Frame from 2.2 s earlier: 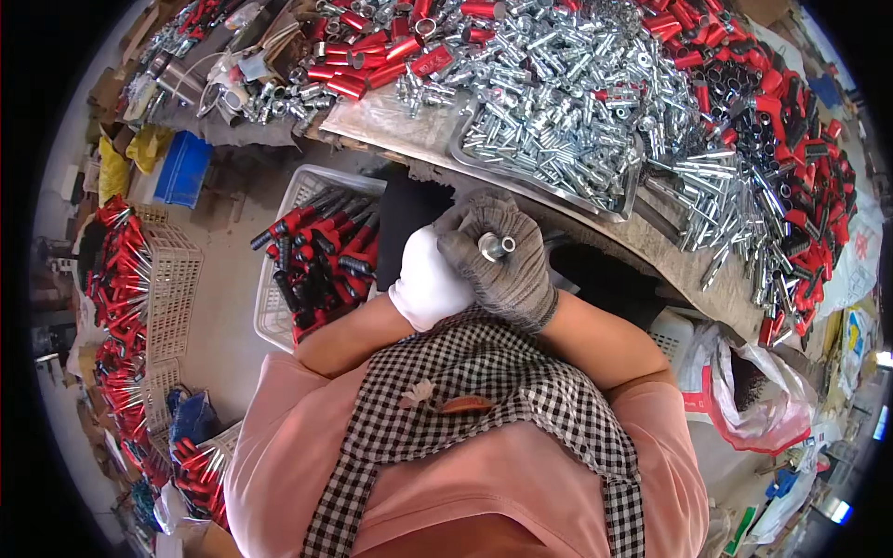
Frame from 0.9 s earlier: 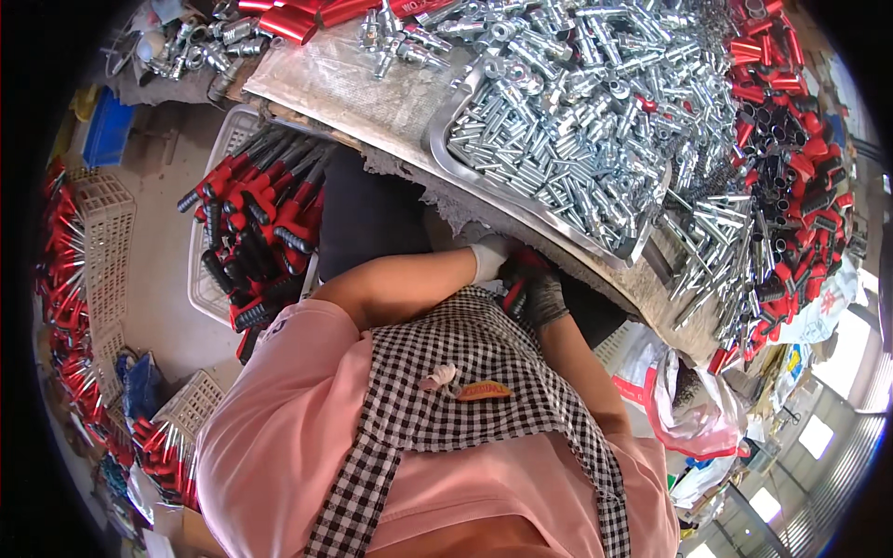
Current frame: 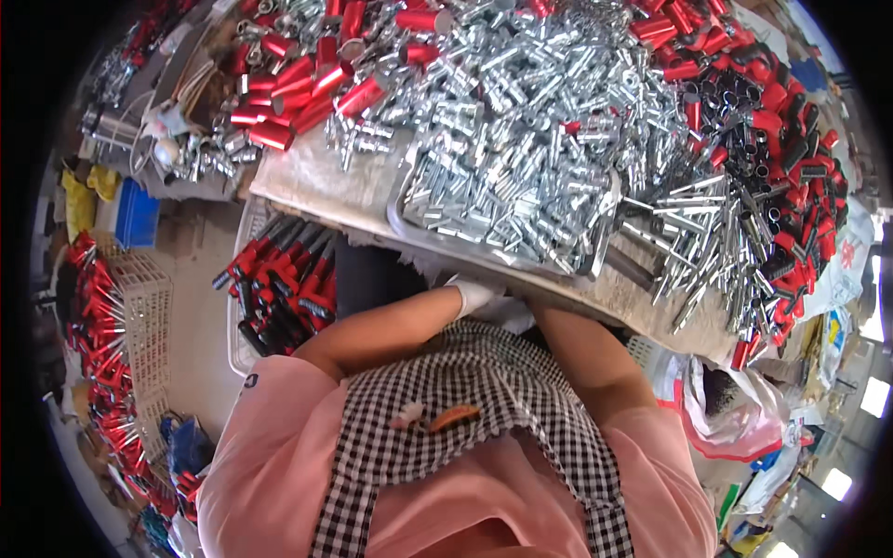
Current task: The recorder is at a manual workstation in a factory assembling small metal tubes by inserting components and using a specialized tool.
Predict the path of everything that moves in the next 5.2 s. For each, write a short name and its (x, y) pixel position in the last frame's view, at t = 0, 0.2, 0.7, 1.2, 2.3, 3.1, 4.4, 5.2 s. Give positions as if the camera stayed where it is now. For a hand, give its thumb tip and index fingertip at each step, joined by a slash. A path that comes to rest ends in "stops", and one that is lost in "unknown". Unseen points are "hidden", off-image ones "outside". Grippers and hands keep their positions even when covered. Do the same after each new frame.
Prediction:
silver metal barrel tube: hidden hidden hidden hidden hidden hidden (644, 251) (525, 342)
left hand: (514, 276)/(513, 285) (510, 288)/(506, 293) (521, 302)/(520, 290) (357, 237)/(385, 238) (262, 340)/(264, 334) (545, 331)/(559, 328) outside (534, 363)/(554, 345)
right hand: (474, 269)/(495, 258) (478, 253)/(496, 244) (517, 282)/(515, 267) (536, 332)/(505, 302) (431, 322)/(423, 309) (637, 234)/(638, 209) (629, 276)/(619, 244) (501, 378)/(551, 278)

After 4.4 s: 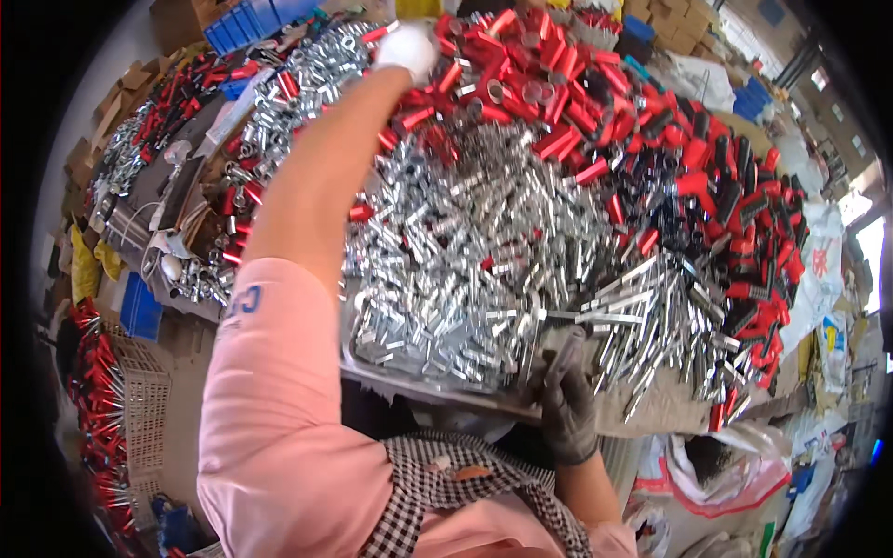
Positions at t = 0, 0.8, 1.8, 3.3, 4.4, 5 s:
silver metal barrel tube: (565, 357) (457, 449) (521, 429) (491, 310) (477, 418) (486, 449)
left hand: (434, 46)/(426, 44) (466, 465)/(477, 450) (470, 432)/(485, 420) (438, 289)/(456, 273) (442, 340)/(448, 321) (466, 448)/(462, 436)
right hand: (551, 382)/(543, 356) (447, 480)/(473, 396) (531, 446)/(534, 429) (529, 402)/(536, 380) (489, 448)/(470, 423) (478, 468)/(478, 434)

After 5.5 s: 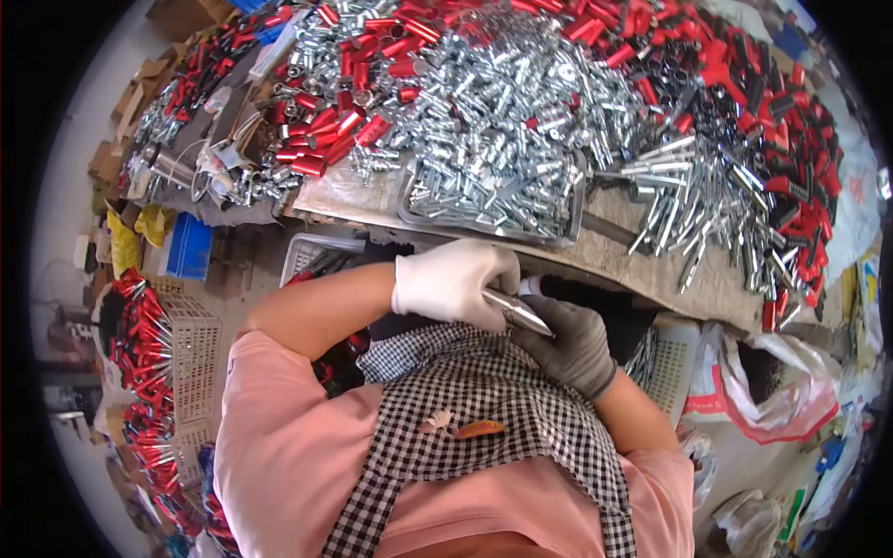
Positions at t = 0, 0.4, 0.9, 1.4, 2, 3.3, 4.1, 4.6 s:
silver metal barrel tube: (518, 311) (507, 298) (488, 256) (462, 268) (500, 281) (475, 324) hidden hidden
red metal sleeve: hidden hidden hidden (414, 206) (449, 220) (494, 274) (527, 239) (516, 239)
left hand: (497, 324)/(502, 291) (490, 308)/(503, 283) (387, 112)/(386, 100) (389, 195)/(421, 170) (430, 222)/(453, 196) (513, 313)/(508, 309) (537, 262)/(520, 241) (532, 256)/(516, 236)
right hand: (517, 339)/(524, 300) (529, 331)/(524, 285) (521, 299)/(502, 267) (506, 304)/(475, 291) (532, 302)/(503, 287) (588, 120)/(596, 105) (688, 152)/(693, 114) (757, 133)/(752, 114)

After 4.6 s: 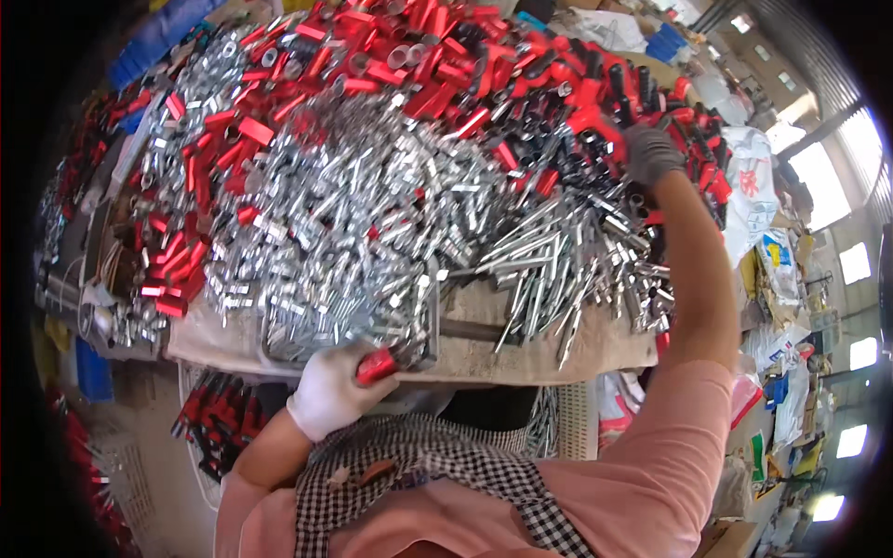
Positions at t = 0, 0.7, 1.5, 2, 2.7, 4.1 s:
red metal sleeve: (377, 367) (398, 442) (386, 438) (384, 431) (389, 451) (382, 445)
red and black pistol grip: hidden (460, 449) (435, 448) (447, 474) (433, 468) (429, 460)
left hand: (396, 383)/(377, 363) (384, 465)/(376, 449) (367, 445)/(356, 431) (345, 418)/(340, 413) (382, 460)/(362, 447) (360, 452)/(354, 443)
right hand: (635, 164)/(629, 143) (473, 452)/(445, 424) (443, 460)/(415, 421) (439, 461)/(417, 436) (435, 474)/(412, 446) (437, 463)/(405, 434)

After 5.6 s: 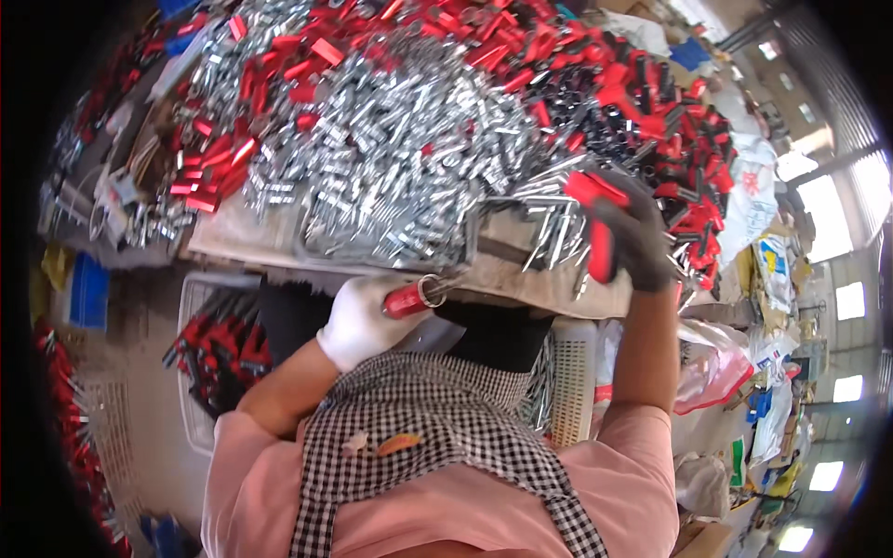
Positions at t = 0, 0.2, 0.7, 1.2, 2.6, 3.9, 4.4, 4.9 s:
red metal sleeve: (410, 299) (407, 278) (391, 263) (421, 269) (407, 345) (417, 375) (415, 372) (411, 359)
thin coil spring: (449, 283) (440, 262) (410, 251) (470, 262) hidden hidden hidden hidden
red and black pistol grip: (600, 219) (544, 157) stops
red and black pistol grip: hidden hidden (610, 99) (589, 187) (475, 357) (470, 380) (466, 376) (464, 364)
left hand: (424, 312)/(419, 293) (425, 295)/(417, 288) (409, 270)/(394, 273) (422, 282)/(403, 270) (371, 360)/(368, 349) (395, 386)/(386, 383) (401, 383)/(391, 378) (385, 361)/(381, 359)
right hand: (589, 206)/(588, 174) (530, 173)/(539, 138) (604, 112)/(627, 93) (599, 191)/(575, 160) (463, 371)/(436, 333) (471, 392)/(444, 369) (468, 385)/(448, 368) (458, 383)/(440, 353)

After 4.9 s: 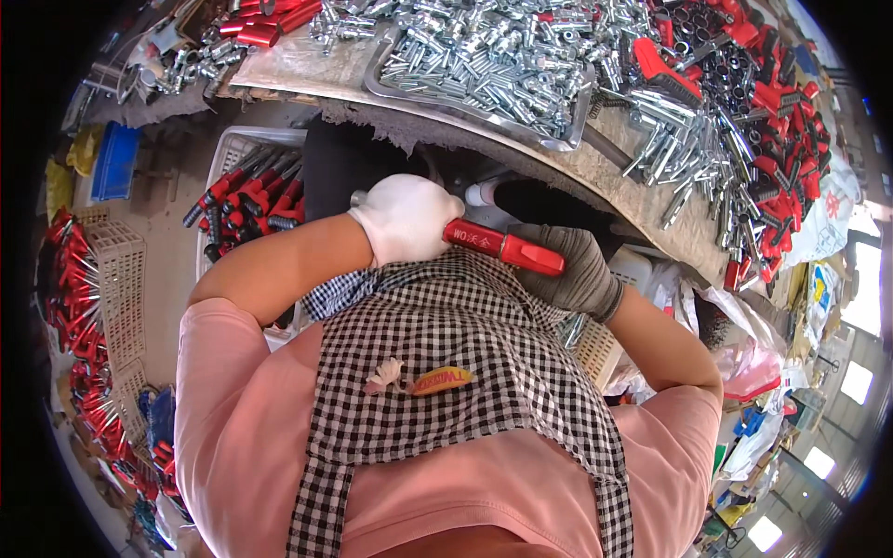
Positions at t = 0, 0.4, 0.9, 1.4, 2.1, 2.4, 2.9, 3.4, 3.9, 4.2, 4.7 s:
silver metal barrel tube: (398, 213) (387, 183) hidden hidden (388, 150) (375, 120) (355, 70) (287, 91) (396, 204) (393, 164) hidden
red metal sleeve: (474, 237) (469, 217) (472, 209) (496, 185) (478, 198) (455, 218) (418, 139) hidden hidden hidden hidden
red and black pistol grip: (534, 257) (531, 239) (540, 235) (564, 220) (537, 260) (513, 235) (463, 205) (387, 258) (307, 254) hidden hidden
small silver nozzle fitting: hidden hidden hidden hidden hidden hidden hidden hidden hidden (411, 149) (323, 123)
left hand: (443, 233)/(438, 230) (430, 207)/(428, 199) (437, 207)/(429, 199) (432, 196)/(437, 173) (435, 183)/(427, 175) (420, 214)/(410, 206) (332, 58)/(356, 48) (289, 135)/(280, 174) (389, 237)/(402, 241) (395, 178)/(420, 157) (372, 148)/(389, 112)
right hand: (521, 278)/(511, 238) (512, 264)/(507, 216) (520, 250)/(511, 205) (549, 238)/(547, 188) (522, 248)/(511, 224) (496, 252)/(496, 218) (455, 212)/(455, 152) (409, 258)/(381, 191) (554, 59)/(553, 42) (436, 147)/(397, 132) (359, 174)/(269, 95)

